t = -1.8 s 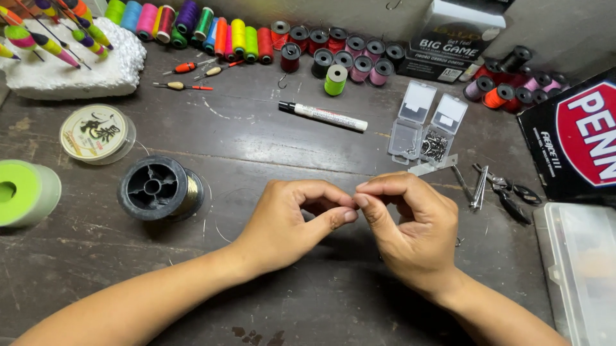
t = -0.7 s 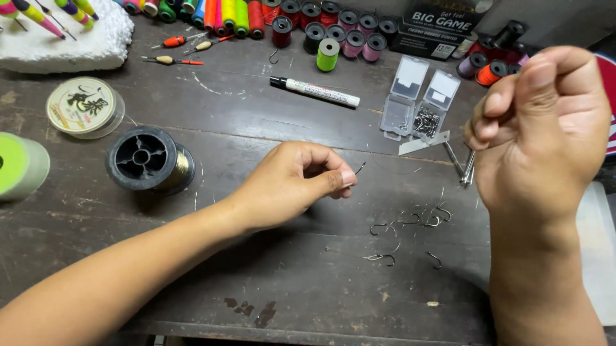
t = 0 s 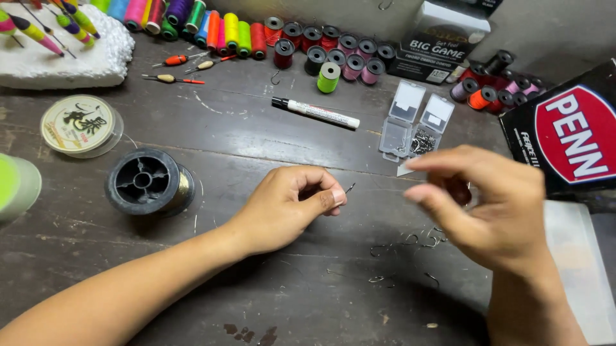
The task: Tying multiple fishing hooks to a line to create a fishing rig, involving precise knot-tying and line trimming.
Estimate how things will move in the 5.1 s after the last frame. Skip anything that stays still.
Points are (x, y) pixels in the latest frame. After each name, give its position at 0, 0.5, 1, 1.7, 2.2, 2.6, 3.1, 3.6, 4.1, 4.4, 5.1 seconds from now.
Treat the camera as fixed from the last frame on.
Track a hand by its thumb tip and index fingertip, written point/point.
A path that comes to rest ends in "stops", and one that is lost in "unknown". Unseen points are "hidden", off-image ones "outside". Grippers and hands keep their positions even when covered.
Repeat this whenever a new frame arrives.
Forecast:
dark metal fishing hook: (349, 188) (343, 188) (341, 186) (346, 179) (346, 185) (336, 170) (336, 170) (347, 189) stops
thin clear fishing line: (377, 189) (371, 174) (363, 181) (341, 200) (342, 202) (330, 201) (331, 203) hidden hidden hidden (350, 230)
left hand: (341, 193)/(340, 207) (336, 193)/(334, 206) (334, 190)/(330, 203) (340, 188)/(341, 200) (339, 195)/(340, 201) (332, 181)/(334, 186) (331, 180)/(331, 185) (338, 200)/(337, 203) (336, 201)/(338, 205) (336, 203)/(335, 207) (346, 206)/(341, 206)
right hand: (408, 191)/(411, 171) (405, 152)/(412, 149) (434, 155)/(436, 157) (345, 202)/(371, 179) (345, 208)/(363, 195) (335, 207)/(349, 219) (342, 209)/(345, 221) (354, 194)/(356, 183) (355, 190)/(358, 193) (351, 207)/(349, 182) (353, 192)/(351, 196)

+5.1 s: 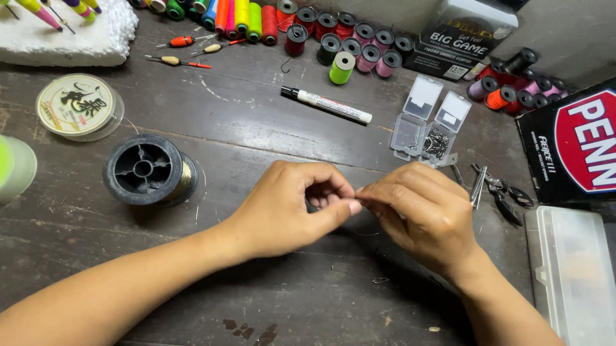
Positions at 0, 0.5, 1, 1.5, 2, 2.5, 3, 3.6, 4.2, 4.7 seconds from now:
dark metal fishing hook: (358, 192) (357, 184) (355, 177) (355, 175) (354, 167) (365, 198) (358, 200) (366, 209) (357, 178) (370, 214)
thin clear fishing line: (360, 232) (360, 198) (360, 168) (362, 209) (352, 174) (370, 193) (369, 194) (367, 194) (341, 201) hidden
left hand: (357, 206)/(351, 206) (351, 195)/(351, 200) (342, 183)/(340, 189) (343, 179)/(340, 186) (341, 171)/(336, 177) (336, 186)/(349, 196) (328, 186)/(348, 193) (342, 194)/(352, 201) (338, 181)/(339, 184) (350, 203)/(354, 213)
right hand: (366, 192)/(363, 196) (370, 186)/(362, 191) (365, 182)/(373, 177) (375, 183)/(378, 182) (390, 190)/(391, 190) (388, 188)/(387, 190) (361, 194)/(360, 197) (380, 185)/(377, 187) (340, 218)/(342, 222) (372, 195)/(371, 198)

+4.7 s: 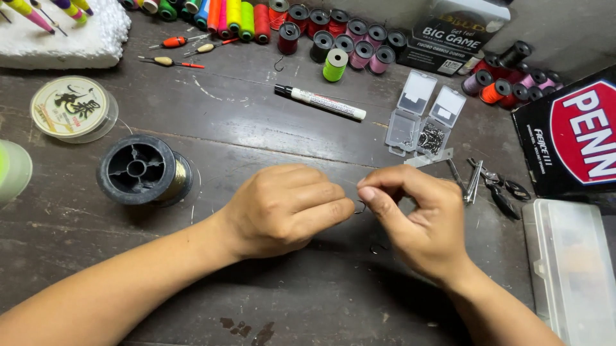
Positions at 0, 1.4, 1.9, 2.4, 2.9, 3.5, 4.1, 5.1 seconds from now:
dark metal fishing hook: (360, 208) (360, 211) (350, 183) (352, 185) (355, 211) (353, 206) (350, 186) (342, 170)
left hand: (340, 197)/(345, 207) (337, 198)/(347, 204) (331, 184)/(334, 187) (335, 184)/(333, 191) (334, 197)/(342, 206) (331, 193)/(343, 199) (336, 185)/(334, 190) (326, 173)/(325, 178)
right hand: (363, 189)/(363, 192) (362, 183)/(360, 187) (344, 209)/(342, 207) (337, 203)/(337, 202) (353, 189)/(350, 193) (360, 186)/(359, 190) (339, 195)/(337, 195) (331, 201)/(333, 199)

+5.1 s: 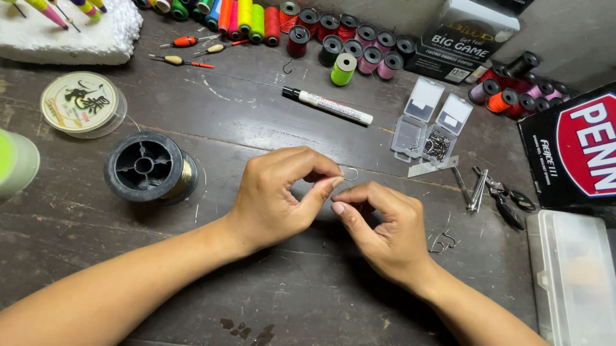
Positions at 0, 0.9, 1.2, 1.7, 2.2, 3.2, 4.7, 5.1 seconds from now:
dark metal fishing hook: (350, 174) (349, 183) (351, 182) (350, 184) (361, 207) (356, 195) (367, 202) (364, 192)
thin clear fishing line: (338, 190) hidden hidden (343, 192) (358, 213) hidden (368, 205) (362, 197)
left hand: (334, 176)/(334, 182) (336, 186)/(341, 185) (336, 186)/(341, 185) (337, 185)/(340, 189) (344, 192)/(349, 205) (345, 196)/(346, 195) (349, 199)/(347, 203) (354, 194)/(351, 197)
right hand: (338, 204)/(340, 203) (329, 206)/(329, 205) (329, 207)/(328, 206) (353, 191)/(350, 190) (364, 182)/(359, 182) (360, 203)/(359, 203) (358, 193)/(356, 197) (352, 194)/(351, 195)

